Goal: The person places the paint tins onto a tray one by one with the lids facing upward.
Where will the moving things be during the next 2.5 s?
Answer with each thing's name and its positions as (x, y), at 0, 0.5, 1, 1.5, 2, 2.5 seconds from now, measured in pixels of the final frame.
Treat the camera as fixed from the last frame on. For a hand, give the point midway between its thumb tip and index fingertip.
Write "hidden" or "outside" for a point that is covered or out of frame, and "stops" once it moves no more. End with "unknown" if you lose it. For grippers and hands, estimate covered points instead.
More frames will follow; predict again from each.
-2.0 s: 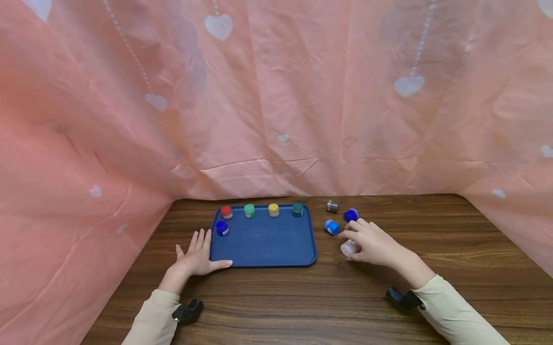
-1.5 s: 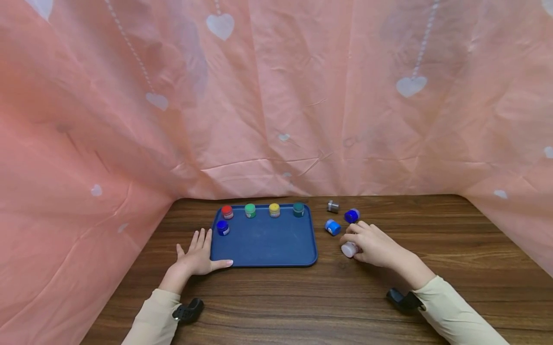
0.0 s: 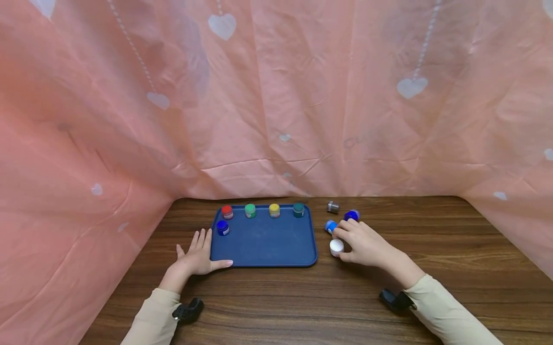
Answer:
white paint tin: (337, 247) (318, 243) (297, 238) (282, 232) (268, 231) (256, 229)
right hand: (341, 249) (321, 242) (301, 238) (285, 234) (271, 231) (260, 229)

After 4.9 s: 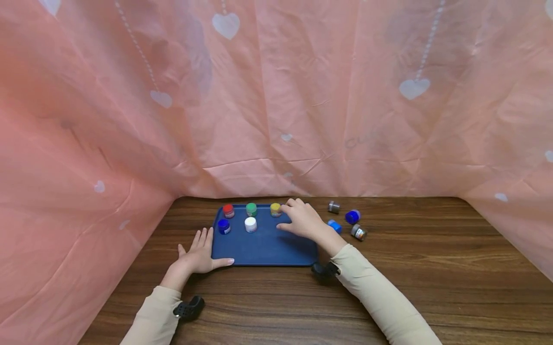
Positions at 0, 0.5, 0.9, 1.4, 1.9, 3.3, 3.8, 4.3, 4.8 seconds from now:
light blue paint tin: (335, 226) (335, 226) (335, 226) (335, 226) (332, 227) (324, 224) (312, 222) (300, 221) (288, 220)
right hand: (283, 221) (300, 222) (317, 220) (330, 218) (336, 227) (330, 225) (317, 222) (304, 221) (292, 221)

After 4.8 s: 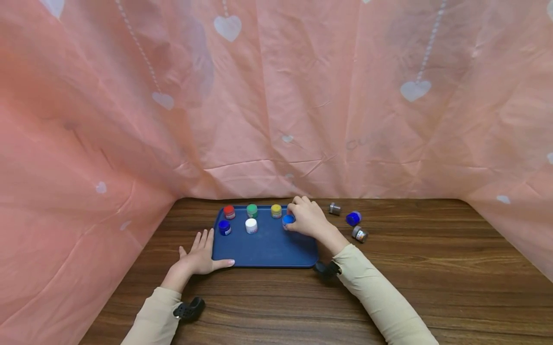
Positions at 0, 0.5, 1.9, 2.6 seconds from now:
light blue paint tin: (289, 221) (280, 223) stops

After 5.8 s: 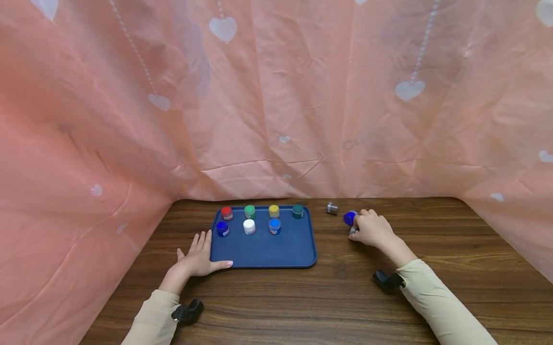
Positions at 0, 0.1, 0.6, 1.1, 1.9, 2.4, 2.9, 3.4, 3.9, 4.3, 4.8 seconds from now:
brown paint tin: (353, 231) (353, 230) (348, 230) (338, 228) (315, 225) (305, 225) stops
right hand: (357, 235) (358, 234) (354, 231) (344, 228) (320, 226) (310, 226) (306, 227) (305, 226) (320, 217) (334, 211) (351, 209)

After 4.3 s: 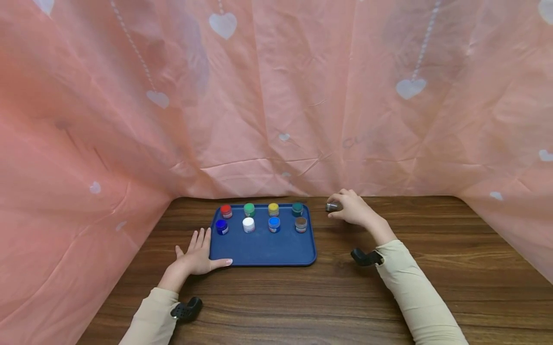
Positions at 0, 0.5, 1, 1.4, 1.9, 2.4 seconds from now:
right hand: (333, 210) (351, 208) (360, 212) (358, 215) stops

